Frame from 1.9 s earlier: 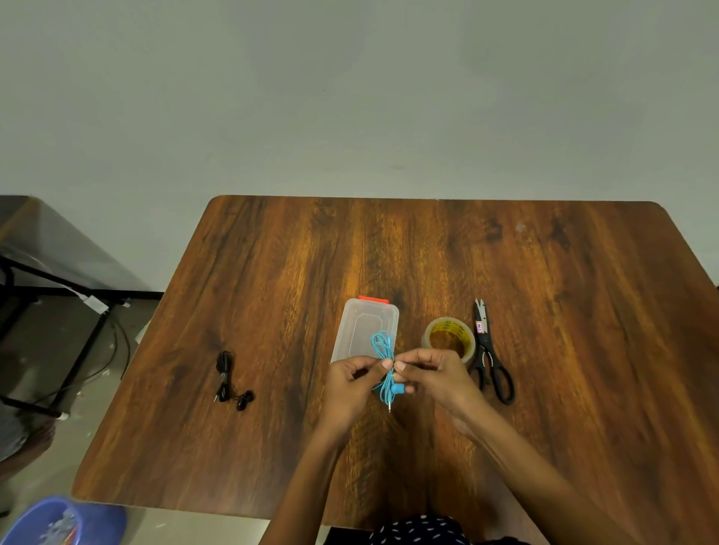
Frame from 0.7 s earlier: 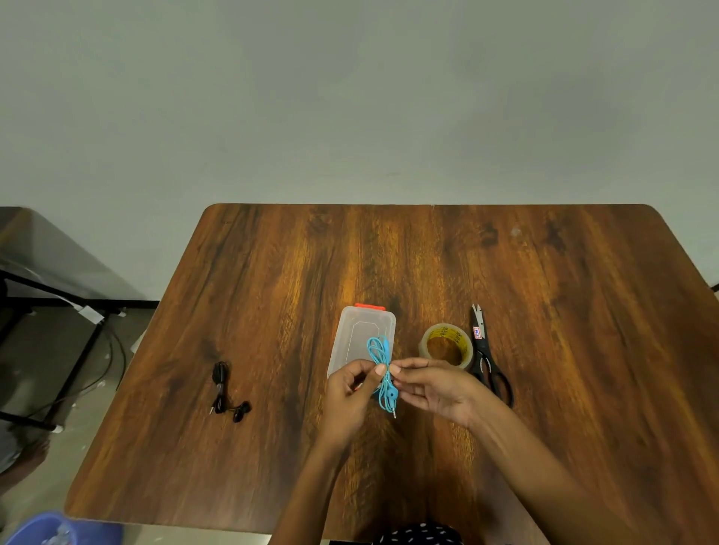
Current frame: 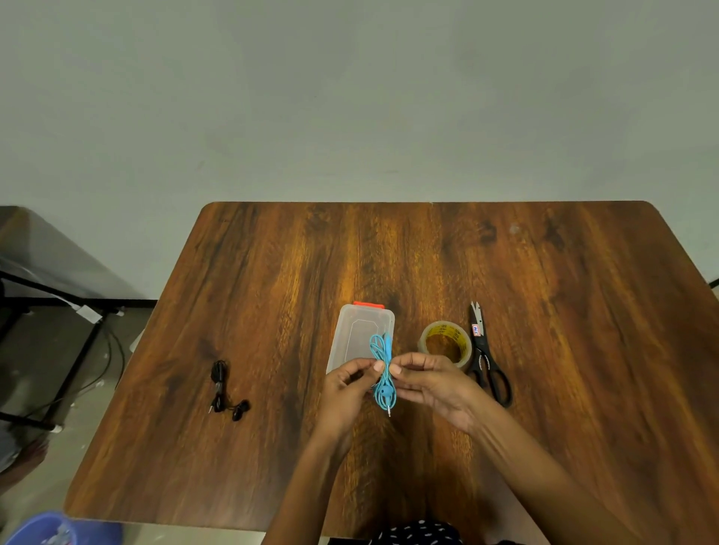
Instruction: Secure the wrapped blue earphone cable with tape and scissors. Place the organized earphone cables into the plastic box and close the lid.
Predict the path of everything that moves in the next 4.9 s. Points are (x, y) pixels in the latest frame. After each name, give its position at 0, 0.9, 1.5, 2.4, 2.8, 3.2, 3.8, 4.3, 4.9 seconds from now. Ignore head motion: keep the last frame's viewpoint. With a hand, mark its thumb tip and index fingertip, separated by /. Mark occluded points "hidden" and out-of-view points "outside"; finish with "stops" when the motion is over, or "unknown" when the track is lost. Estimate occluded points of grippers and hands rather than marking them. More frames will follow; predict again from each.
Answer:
blue earphones: (384, 372) (385, 370) (388, 370) (374, 363) (311, 367) (258, 364) (267, 364) stops
clear plastic box with red latches: (361, 343) (361, 343) (361, 343) (361, 343) (361, 343) (361, 343) (359, 349) (364, 400) (352, 411)
clear plastic lid: (361, 340) (361, 340) (361, 340) (361, 340) (361, 340) (361, 340) (360, 346) (363, 398) (351, 408)
left hand: (379, 366)/(384, 360) (379, 367)/(383, 357) (379, 364)/(382, 355) (371, 363)/(370, 350) (318, 364)/(312, 360) (262, 361)/(258, 362) (303, 363)/(305, 357) (319, 400)/(318, 387) (299, 410)/(304, 410)
right hand: (389, 370)/(383, 364) (392, 376)/(381, 367) (389, 372)/(385, 365) (385, 371)/(375, 365) (382, 364)/(371, 359) (377, 365)/(368, 365) (368, 376)/(358, 351) (409, 394)/(411, 378) (397, 407)/(399, 406)

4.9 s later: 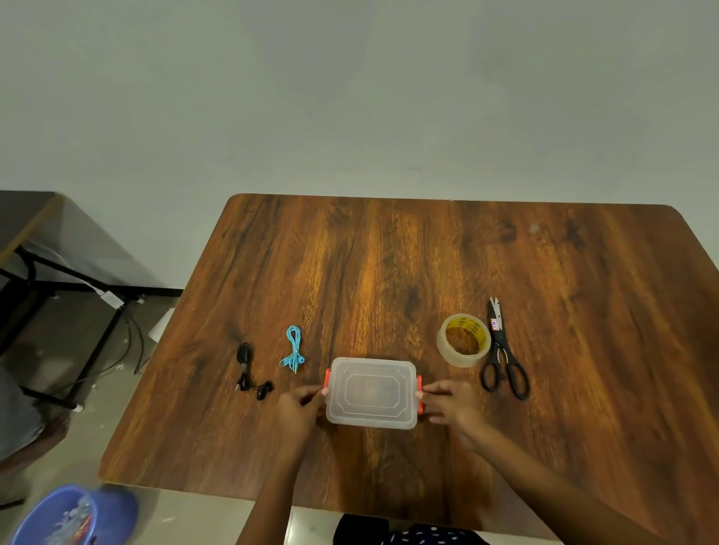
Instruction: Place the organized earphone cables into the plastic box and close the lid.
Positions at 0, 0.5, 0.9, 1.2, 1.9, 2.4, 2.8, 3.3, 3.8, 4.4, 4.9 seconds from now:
blue earphones: (294, 349) (294, 349) (294, 349) (294, 349) (294, 349) (293, 346) (299, 335) (376, 375) (375, 386) stops
black earphones: (246, 371) (246, 371) (246, 371) (246, 371) (246, 371) (246, 371) (246, 371) (246, 371) (246, 371) (246, 358) (280, 346)
clear plastic box with red latches: (373, 394) (372, 398) (372, 396) (372, 396) (375, 390) (371, 371) stops
clear plastic lid: (373, 391) (372, 394) (370, 341) (367, 318) stops
left hand: (323, 390)/(327, 391) (315, 398)/(327, 393) (313, 347)/(328, 340) (323, 322)/(322, 319) (354, 421)/(343, 361) (303, 345)/(285, 349) (301, 342)/(295, 335) (375, 376)/(377, 360) (373, 388)/(375, 372) (269, 363)/(265, 364) (277, 349)/(276, 346)
right hand: (417, 393)/(418, 392) (421, 399)/(415, 391) (413, 340)/(411, 340) (407, 329)/(415, 315) (415, 395)/(406, 380) (415, 375)/(407, 360) (416, 373)/(409, 363) (423, 372)/(414, 362) (414, 375)/(406, 363) (414, 384)/(406, 372) (407, 378)/(400, 368)

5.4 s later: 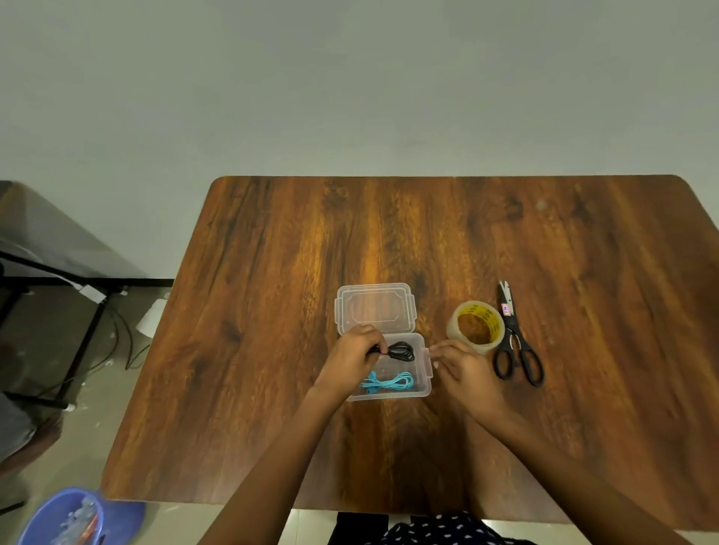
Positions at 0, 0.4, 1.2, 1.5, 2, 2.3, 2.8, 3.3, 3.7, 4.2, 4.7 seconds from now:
blue earphones: (386, 383) (386, 383) (386, 383) (386, 383) (386, 383) (386, 383) (386, 383) (386, 383) (386, 383) (397, 361) (395, 324)
black earphones: (385, 352) (383, 357) (383, 357) (383, 357) (383, 357) (383, 357) (383, 357) (383, 357) (383, 357) (387, 343) (376, 319)
clear plastic box with red latches: (385, 366) (385, 366) (385, 366) (385, 366) (385, 366) (385, 366) (385, 366) (385, 370) (385, 370) (392, 351) (383, 323)
clear plastic lid: (375, 308) (375, 308) (383, 298) (392, 343) (387, 364) (384, 365) (382, 367) (384, 366) (384, 366) (391, 347) (382, 320)
left hand: (377, 351)/(385, 350) (352, 328)/(360, 322) (339, 311)/(333, 291) (351, 343)/(345, 330) (351, 368)/(344, 358) (347, 371)/(338, 357) (345, 374)/(340, 366) (343, 374)/(347, 381) (343, 374)/(347, 385) (371, 385)/(375, 353) (392, 354)/(370, 328)
right hand: (438, 365)/(427, 356) (436, 345)/(425, 339) (430, 308)/(433, 296) (440, 332)/(439, 327) (423, 361)/(421, 350) (419, 362)/(419, 347) (419, 360)/(422, 350) (419, 358)/(423, 355) (422, 361)/(430, 358) (426, 319)/(425, 314) (479, 352)/(475, 333)

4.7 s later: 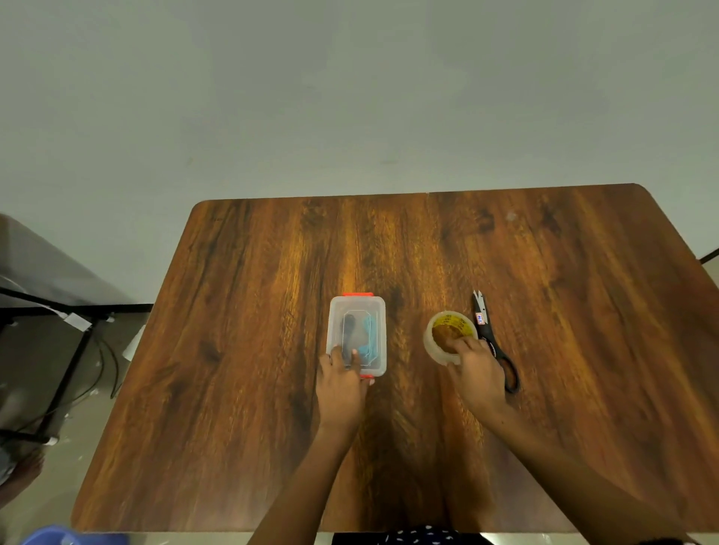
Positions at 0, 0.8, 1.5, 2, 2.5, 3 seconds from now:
roll of clear tape: (451, 337) (423, 333) stops
black scissors: (488, 339) (488, 339) (488, 339) (467, 346) stops
left hand: (368, 367)/(345, 342) (371, 369)/(350, 341) (371, 372)/(363, 344) stops
right hand: (453, 361)/(449, 343) (444, 362)/(438, 345) (469, 370)/(488, 344) (447, 380)/(470, 353) stops

